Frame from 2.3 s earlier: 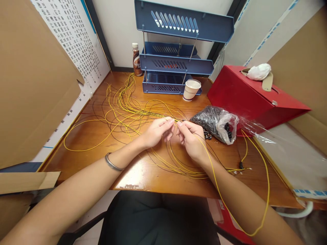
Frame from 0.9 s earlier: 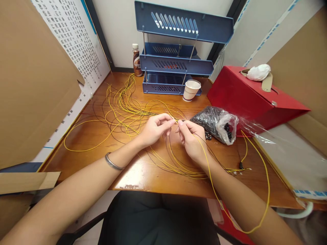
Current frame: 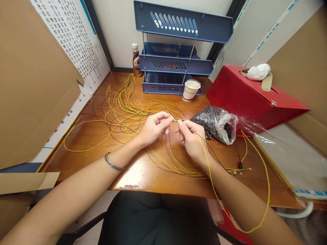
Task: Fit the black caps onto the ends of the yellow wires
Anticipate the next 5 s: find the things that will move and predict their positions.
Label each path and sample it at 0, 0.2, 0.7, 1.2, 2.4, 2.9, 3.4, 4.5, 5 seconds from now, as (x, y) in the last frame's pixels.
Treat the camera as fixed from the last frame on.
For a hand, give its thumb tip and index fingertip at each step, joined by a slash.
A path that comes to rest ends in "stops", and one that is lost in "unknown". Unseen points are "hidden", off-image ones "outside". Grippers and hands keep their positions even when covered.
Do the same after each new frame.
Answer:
left hand: (177, 119)/(171, 122) (176, 118)/(171, 122) (175, 118)/(171, 122) (174, 116)/(172, 120) (174, 124)/(178, 116) (175, 124)/(176, 124) stops

